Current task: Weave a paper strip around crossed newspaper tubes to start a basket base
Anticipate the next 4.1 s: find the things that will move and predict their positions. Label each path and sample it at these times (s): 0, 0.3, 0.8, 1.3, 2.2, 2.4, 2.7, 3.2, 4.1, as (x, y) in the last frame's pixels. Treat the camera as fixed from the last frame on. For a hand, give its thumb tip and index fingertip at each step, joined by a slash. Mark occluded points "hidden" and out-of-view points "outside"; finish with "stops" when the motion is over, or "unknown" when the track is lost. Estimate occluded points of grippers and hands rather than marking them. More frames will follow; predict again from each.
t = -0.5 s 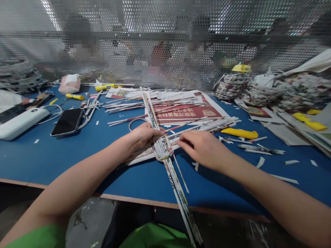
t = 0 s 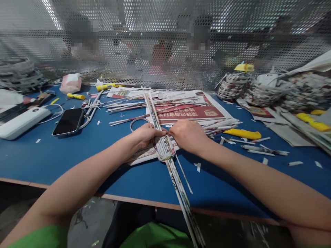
crossed newspaper tube basket base: (165, 149) (164, 150) (163, 145) (163, 143) (165, 138) (170, 132) (174, 126) (167, 136) (167, 135)
thin rolled paper weaving strip: (173, 131) (170, 140) (170, 143) (179, 154) (182, 152) (189, 141) (195, 127) (181, 131) (176, 128)
left hand: (167, 134)/(169, 132) (166, 135)/(168, 133) (164, 130)/(167, 130) (164, 128)/(165, 128) (165, 120)/(165, 119) (167, 112)/(169, 111) (165, 120)/(169, 126) (173, 125)/(164, 120) (172, 123)/(171, 123)
right hand: (174, 132)/(175, 136) (175, 139)/(174, 144) (179, 153)/(171, 147) (172, 145)/(179, 151) (172, 143)/(174, 146) (178, 136)/(182, 138) (187, 124)/(194, 129) (178, 130)/(182, 133) (172, 128)/(182, 131)

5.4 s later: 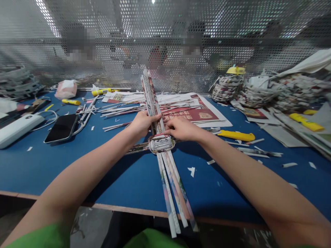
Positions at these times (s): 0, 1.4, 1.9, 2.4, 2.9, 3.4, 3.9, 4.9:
crossed newspaper tube basket base: (161, 143) (158, 146) (157, 144) (156, 144) (156, 142) (157, 144) (156, 143) (154, 141)
thin rolled paper weaving strip: (165, 134) (164, 135) (165, 133) (166, 131) (167, 129) (167, 131) (172, 131) (175, 127)
left hand: (163, 115)/(160, 115) (161, 138)/(160, 134) (160, 136)/(157, 132) (163, 133)/(161, 129) (162, 132)/(160, 126) (163, 135)/(160, 130) (163, 134)/(160, 128) (161, 132)/(158, 126)
right hand: (164, 133)/(170, 136) (163, 134)/(167, 139) (166, 134)/(169, 137) (168, 132)/(167, 134) (170, 128)/(173, 129) (168, 134)/(169, 135) (174, 133)/(176, 135) (178, 126)/(182, 130)

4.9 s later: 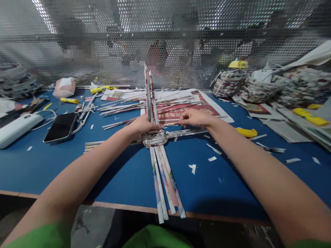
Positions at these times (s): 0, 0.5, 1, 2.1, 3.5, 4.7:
crossed newspaper tube basket base: (155, 138) (154, 138) (155, 134) (159, 144) (162, 134) (167, 145)
thin rolled paper weaving strip: (176, 124) (167, 124) (164, 141) (181, 128) (175, 134) (180, 140)
left hand: (161, 129)/(158, 123) (160, 128)/(158, 122) (159, 123)/(159, 119) (170, 133)/(168, 127) (169, 120)/(165, 115) (177, 132)/(174, 125)
right hand: (179, 123)/(182, 127) (170, 123)/(168, 124) (166, 146)/(168, 151) (184, 133)/(181, 130) (178, 133)/(180, 145) (176, 138)/(180, 144)

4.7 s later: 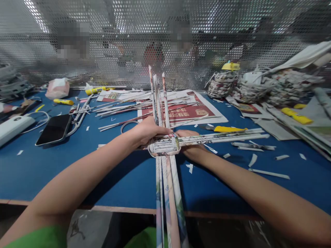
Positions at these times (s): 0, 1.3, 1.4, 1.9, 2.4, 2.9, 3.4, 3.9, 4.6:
crossed newspaper tube basket base: (164, 145) (161, 143) (160, 146) (157, 150) (158, 147) (156, 143) (163, 146) (165, 145) (164, 139)
thin rolled paper weaving strip: (177, 140) (174, 137) (176, 137) (181, 136) (179, 131) (173, 136) (176, 134) (177, 138) (178, 146)
left hand: (174, 133)/(171, 125) (173, 131)/(170, 125) (173, 135)/(170, 128) (171, 141)/(168, 133) (169, 137)/(166, 132) (168, 133)/(165, 126) (172, 134)/(169, 129) (175, 131)/(172, 126) (170, 124)/(168, 119)
right hand: (173, 138)/(177, 144) (179, 144)/(172, 138) (179, 144)/(172, 141) (171, 142)/(170, 144) (171, 137)/(170, 138) (170, 133)/(170, 137) (174, 137)/(171, 134) (175, 134)/(179, 144) (174, 134)/(177, 147)

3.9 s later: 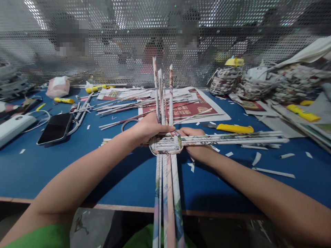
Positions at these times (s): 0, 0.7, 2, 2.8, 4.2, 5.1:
thin rolled paper weaving strip: (179, 136) (180, 145) (176, 135) (175, 138) (174, 141) (170, 143)
left hand: (176, 130)/(173, 125) (172, 122)/(170, 117) (175, 136)/(170, 132) (169, 133)/(169, 132) (173, 154)/(172, 140) (172, 154)/(171, 140)
right hand: (176, 133)/(180, 143) (176, 133)/(179, 146) (179, 132)/(175, 130) (172, 138)/(171, 134) (177, 138)/(176, 140) (178, 144)/(174, 146)

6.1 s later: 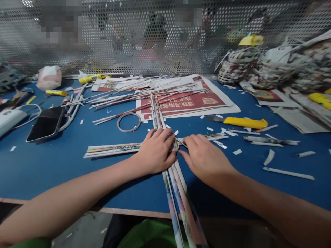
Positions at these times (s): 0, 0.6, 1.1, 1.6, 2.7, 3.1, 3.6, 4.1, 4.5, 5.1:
thin rolled paper weaving strip: (181, 143) (178, 148) (183, 154) (179, 147) (182, 153) (183, 153) (183, 154) (184, 156) (186, 156) (183, 155)
left hand: (177, 151)/(178, 136) (176, 150)/(179, 137) (178, 151)/(180, 139) (178, 152)/(181, 139) (168, 147)/(178, 135) (176, 151)/(179, 140) (176, 151)/(179, 140) (176, 151)/(178, 143) (175, 151)/(179, 141) (176, 151)/(181, 143)
right hand: (183, 150)/(185, 149) (183, 156)/(181, 157) (181, 151)/(185, 152) (184, 152)/(181, 151) (183, 154)/(188, 161) (181, 149)/(178, 147) (183, 149)/(179, 150) (184, 152)/(186, 155) (182, 152)/(183, 151) (187, 151)/(183, 156)

